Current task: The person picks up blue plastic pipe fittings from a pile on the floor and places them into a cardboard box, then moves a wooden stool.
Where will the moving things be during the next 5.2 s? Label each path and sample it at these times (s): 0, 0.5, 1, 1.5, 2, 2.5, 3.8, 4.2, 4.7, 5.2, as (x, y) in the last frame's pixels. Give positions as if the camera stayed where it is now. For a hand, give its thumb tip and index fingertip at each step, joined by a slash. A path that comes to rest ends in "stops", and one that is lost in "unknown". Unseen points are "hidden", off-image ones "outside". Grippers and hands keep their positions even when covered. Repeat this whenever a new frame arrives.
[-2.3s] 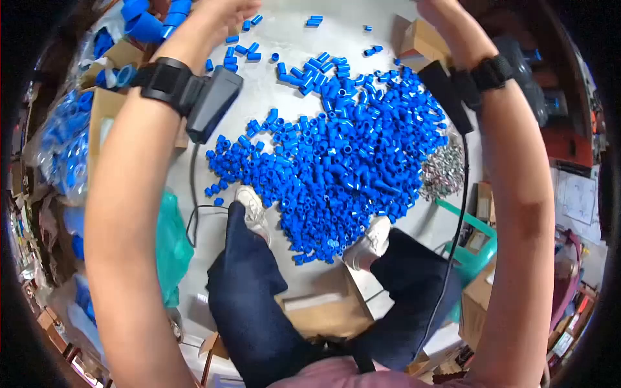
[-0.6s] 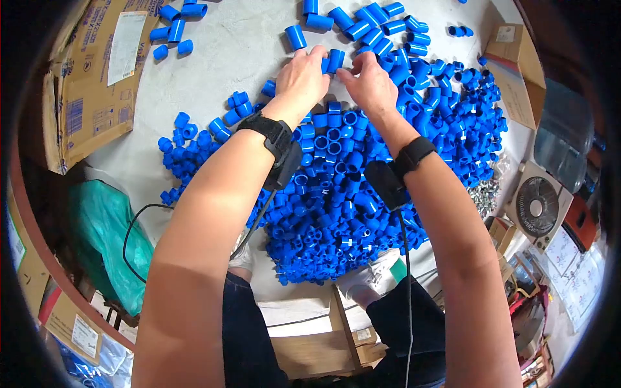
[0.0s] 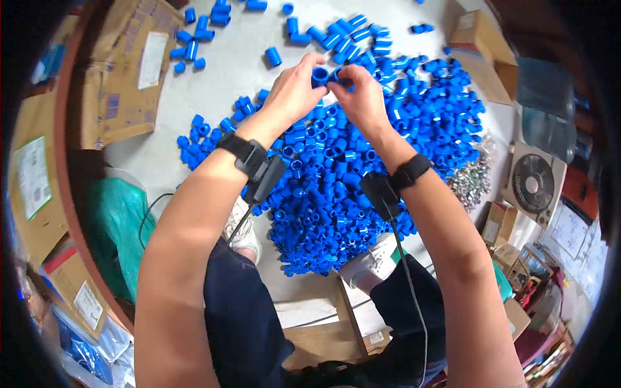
blue plastic pipe coupling: (319, 76) hidden outside (490, 381) (481, 357) (479, 351) hidden (479, 357) (479, 357) hidden
blue plastic pipe coupling: (340, 76) hidden outside outside (478, 364) (476, 356) hidden (478, 367) (478, 367) hidden

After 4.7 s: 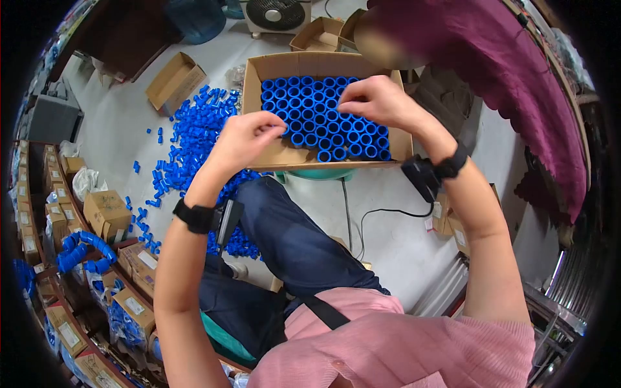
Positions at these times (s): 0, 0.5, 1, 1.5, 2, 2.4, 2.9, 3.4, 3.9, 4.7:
blue plastic pipe coupling: hidden (185, 295) (185, 295) (185, 295) (185, 295) (185, 295) (184, 293) (204, 289) (164, 252) (167, 242)
left hand: (281, 134)/(283, 130) (177, 219)/(181, 220) (155, 287)/(158, 283) (156, 269)/(156, 265) (140, 253)/(142, 249) (173, 268)/(171, 270) (186, 291)/(182, 294) (206, 285)/(202, 286) (164, 247)/(163, 248) (166, 240)/(167, 237)
right hand: (345, 109)/(346, 105) (318, 167)/(324, 170) (147, 289)/(152, 288) (157, 263)/(162, 263) (126, 228)/(129, 227) (138, 221)/(138, 214) (174, 258)/(172, 258) (180, 265)/(177, 267) (152, 201)/(151, 197) (170, 231)/(167, 227)

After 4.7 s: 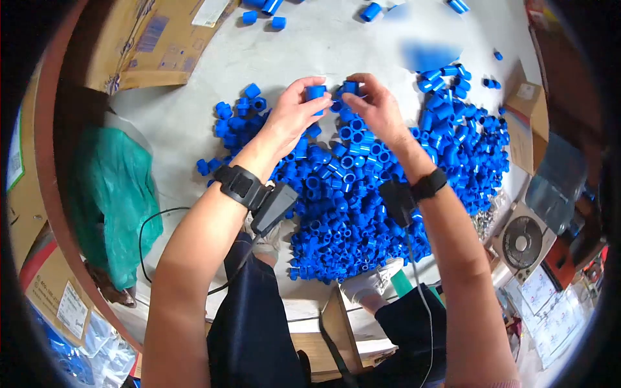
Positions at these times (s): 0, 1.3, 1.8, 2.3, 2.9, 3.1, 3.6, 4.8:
blue plastic pipe coupling: (316, 96) outside outside hidden hidden hidden (455, 379) outside
blue plastic pipe coupling: (349, 89) outside outside (452, 384) (452, 378) stops
left hand: (327, 97)/(324, 83) outside outside (453, 376)/(459, 375) (458, 370)/(461, 369) (457, 370)/(462, 369) (463, 376)/(464, 373) outside
right hand: (346, 99)/(351, 81) outside outside (445, 387)/(453, 382) (445, 381)/(453, 375) (447, 377)/(452, 373) (449, 380)/(453, 376) (442, 383)/(443, 380)

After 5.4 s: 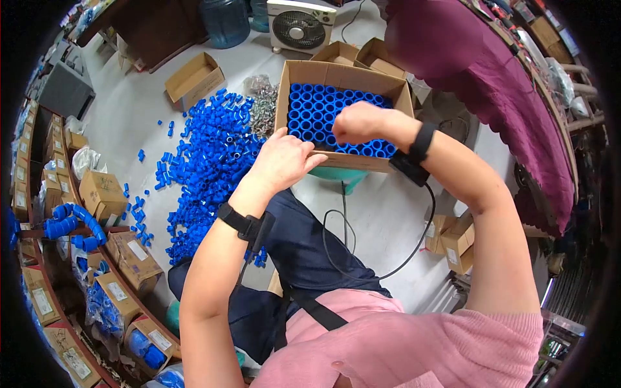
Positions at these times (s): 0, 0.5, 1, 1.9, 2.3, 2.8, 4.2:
left hand: (315, 162)/(307, 154) (230, 165)/(236, 172) (170, 255)/(166, 249) (139, 236)/(141, 232) (127, 227)/(129, 224) (129, 226)/(129, 224) (176, 181)/(176, 183)
right hand: (344, 141)/(345, 137) (456, 151)/(469, 152) (179, 290)/(193, 282) (120, 189)/(123, 193) (153, 158)/(155, 161) (166, 154)/(170, 158) (182, 175)/(180, 168)

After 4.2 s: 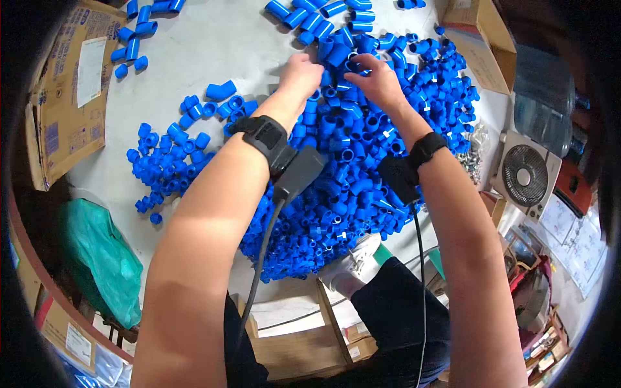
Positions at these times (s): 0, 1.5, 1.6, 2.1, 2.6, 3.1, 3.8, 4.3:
blue plastic pipe coupling: hidden (334, 96) (406, 164) hidden outside outside (466, 373) (461, 368)
blue plastic pipe coupling: (355, 66) (362, 104) (451, 191) hidden outside outside (465, 386) (464, 380)
left hand: (328, 68)/(311, 56) (349, 65)/(348, 77) (425, 112)/(408, 112) unknown
right hand: (348, 78)/(356, 60) (331, 108)/(347, 88) (378, 163)/(394, 114) outside outside (465, 387)/(473, 383) (452, 371)/(459, 369) (452, 365)/(457, 362)

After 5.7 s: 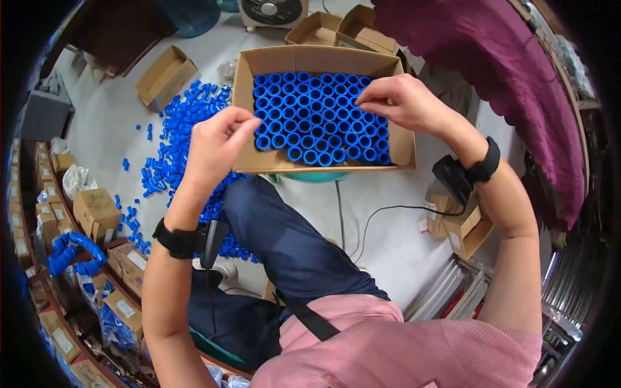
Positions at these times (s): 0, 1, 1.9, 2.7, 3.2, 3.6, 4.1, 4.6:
left hand: (254, 122)/(252, 124) (133, 268)/(130, 261) (145, 219)/(147, 216) (151, 233)/(152, 231) (157, 229)/(161, 229) (162, 226)/(163, 224) (182, 222)/(174, 214) (161, 226)/(154, 223)
right hand: (366, 109)/(362, 104) (125, 297)/(139, 299) (133, 204)/(138, 207) (132, 192)/(134, 187) (126, 189)/(127, 187) (153, 188)/(155, 183) (179, 206)/(172, 204) (160, 163)/(160, 160)

